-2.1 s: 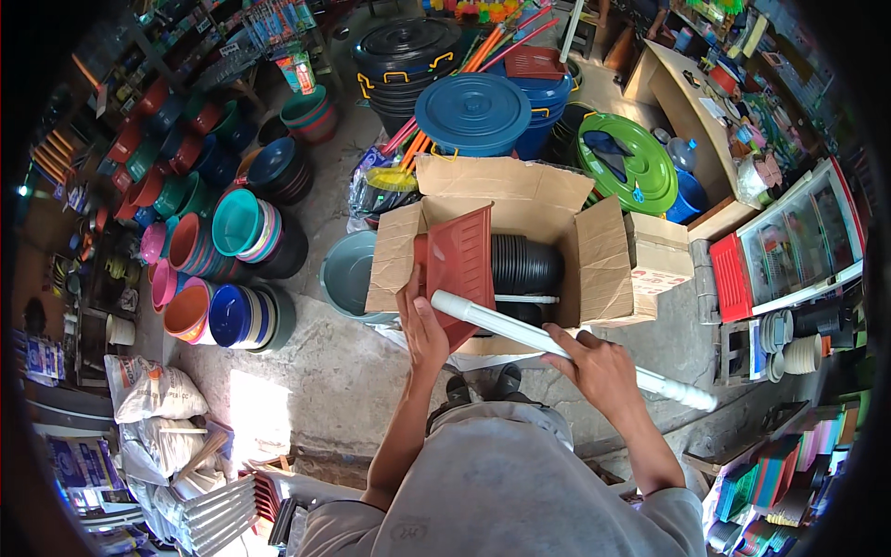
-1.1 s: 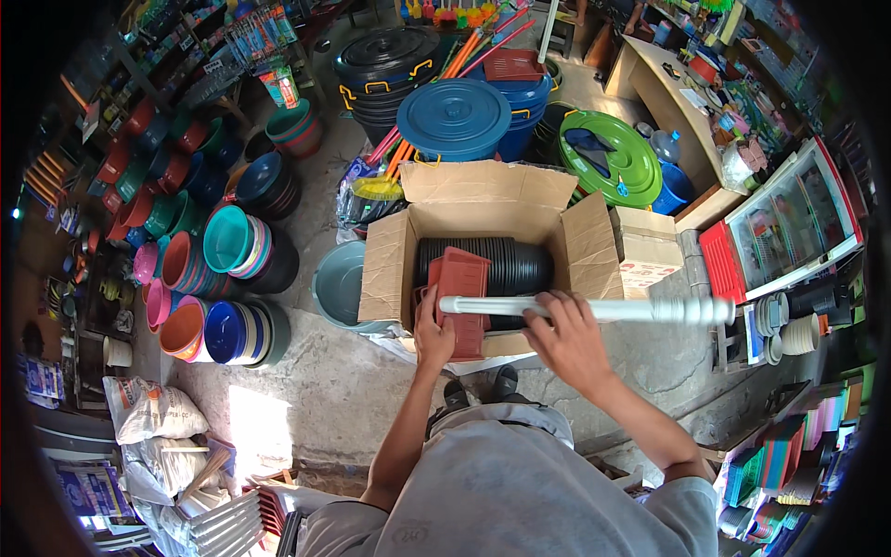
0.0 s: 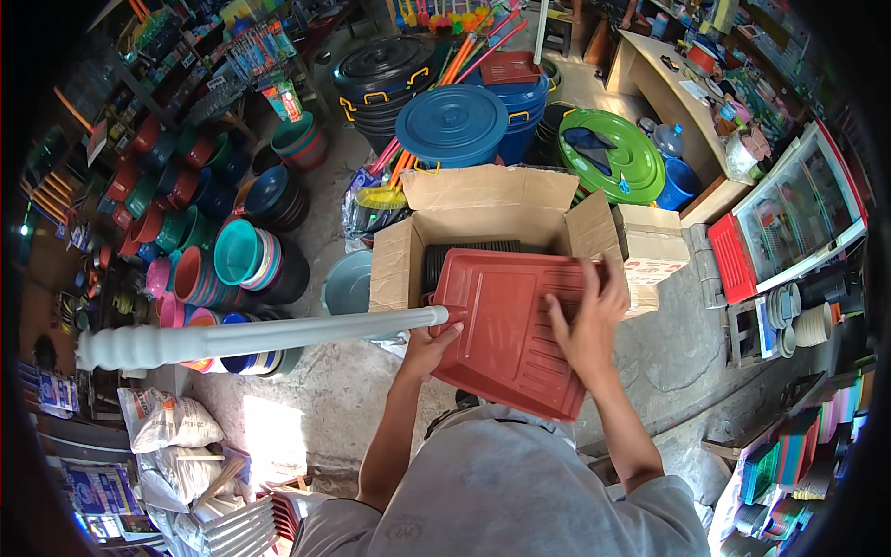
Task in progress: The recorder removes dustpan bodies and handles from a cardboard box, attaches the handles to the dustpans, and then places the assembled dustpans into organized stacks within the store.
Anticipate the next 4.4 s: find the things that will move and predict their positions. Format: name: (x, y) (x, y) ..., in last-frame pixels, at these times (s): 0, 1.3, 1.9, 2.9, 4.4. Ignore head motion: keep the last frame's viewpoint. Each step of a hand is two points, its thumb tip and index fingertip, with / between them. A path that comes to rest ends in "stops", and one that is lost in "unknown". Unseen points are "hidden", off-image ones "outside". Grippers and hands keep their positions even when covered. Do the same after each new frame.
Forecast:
red dustpan with white handle: (508, 329) (539, 311) (501, 299) (468, 308) (474, 327)
left hand: (460, 328)/(453, 312) (466, 332)/(466, 309) (481, 353)/(480, 334) (434, 347)/(424, 324) (396, 320)/(416, 312)
right hand: (562, 300)/(588, 260) (615, 294)/(625, 276) (572, 308)/(587, 294) (510, 325)/(530, 290) (545, 308)/(529, 304)

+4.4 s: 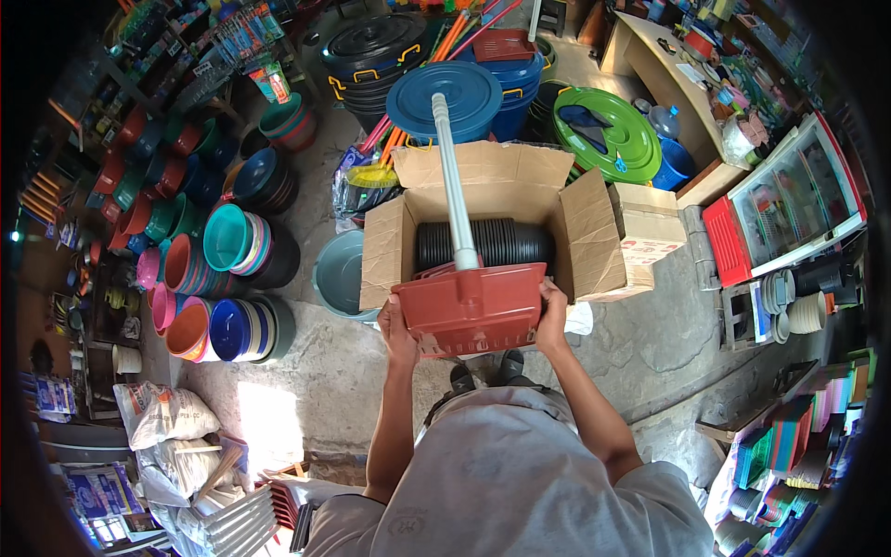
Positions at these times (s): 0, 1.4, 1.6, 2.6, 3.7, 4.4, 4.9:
red dustpan with white handle: (471, 306) (456, 305) (448, 320) (277, 401) (197, 405) (167, 440) (181, 471)
left hand: (390, 300)/(411, 291) (414, 318)/(396, 305) (412, 334)/(399, 328) (282, 436)/(275, 434) (205, 432)/(208, 432) (177, 456)/(179, 458) (184, 479)/(189, 481)
right hand: (544, 287)/(527, 283) (469, 347)/(478, 334) (457, 370)/(457, 356) (298, 361)/(286, 347) (198, 373)/(193, 368) (160, 411)/(157, 411) (172, 448)/(171, 452)

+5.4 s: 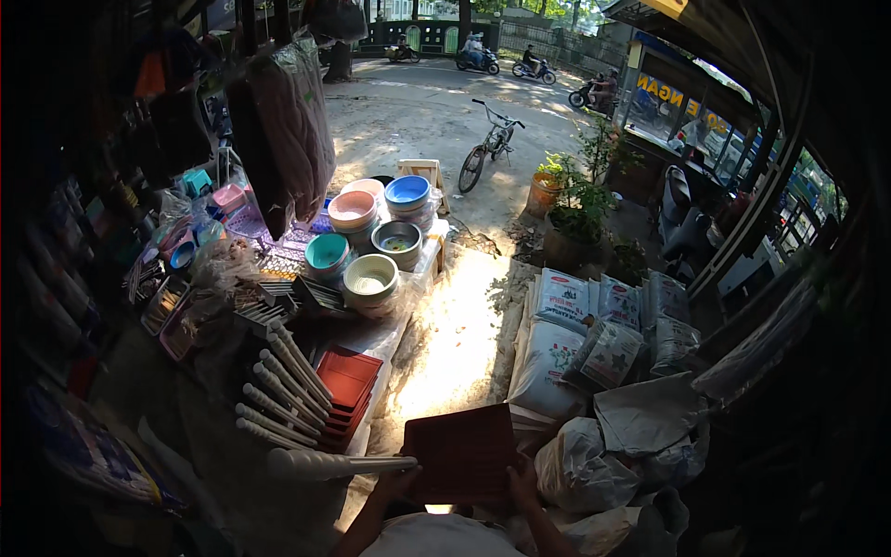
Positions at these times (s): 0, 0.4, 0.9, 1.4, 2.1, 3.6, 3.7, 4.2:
red dustpan with white handle: (458, 454) (396, 398) (363, 383) (359, 365) (335, 359) (345, 370) stops
left hand: (421, 471)/(414, 467) (380, 430)/(374, 430) (368, 421)/(364, 421) (378, 393)/(355, 398) (350, 377)/(338, 384) (424, 452)/(432, 460) (432, 459)/(441, 465) (421, 511)/(427, 510)
right hand: (510, 468)/(519, 453) (459, 404)/(465, 393) (426, 370)/(421, 360) (411, 358)/(408, 351) (387, 357)/(380, 355) (408, 378)/(397, 376) (399, 387)/(387, 384) (362, 429)/(349, 427)

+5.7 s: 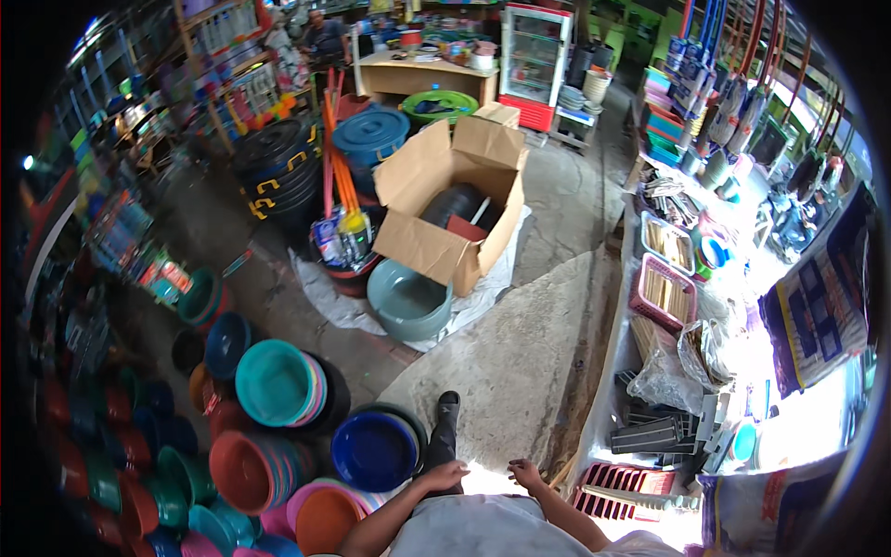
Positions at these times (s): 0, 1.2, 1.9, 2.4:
left hand: (466, 471)/(464, 465) (497, 288)/(494, 296) (514, 231)/(516, 240) (507, 220)/(510, 227)
right hand: (509, 468)/(510, 464) (556, 332)/(558, 335) (565, 251)/(565, 253) (547, 210)/(546, 213)

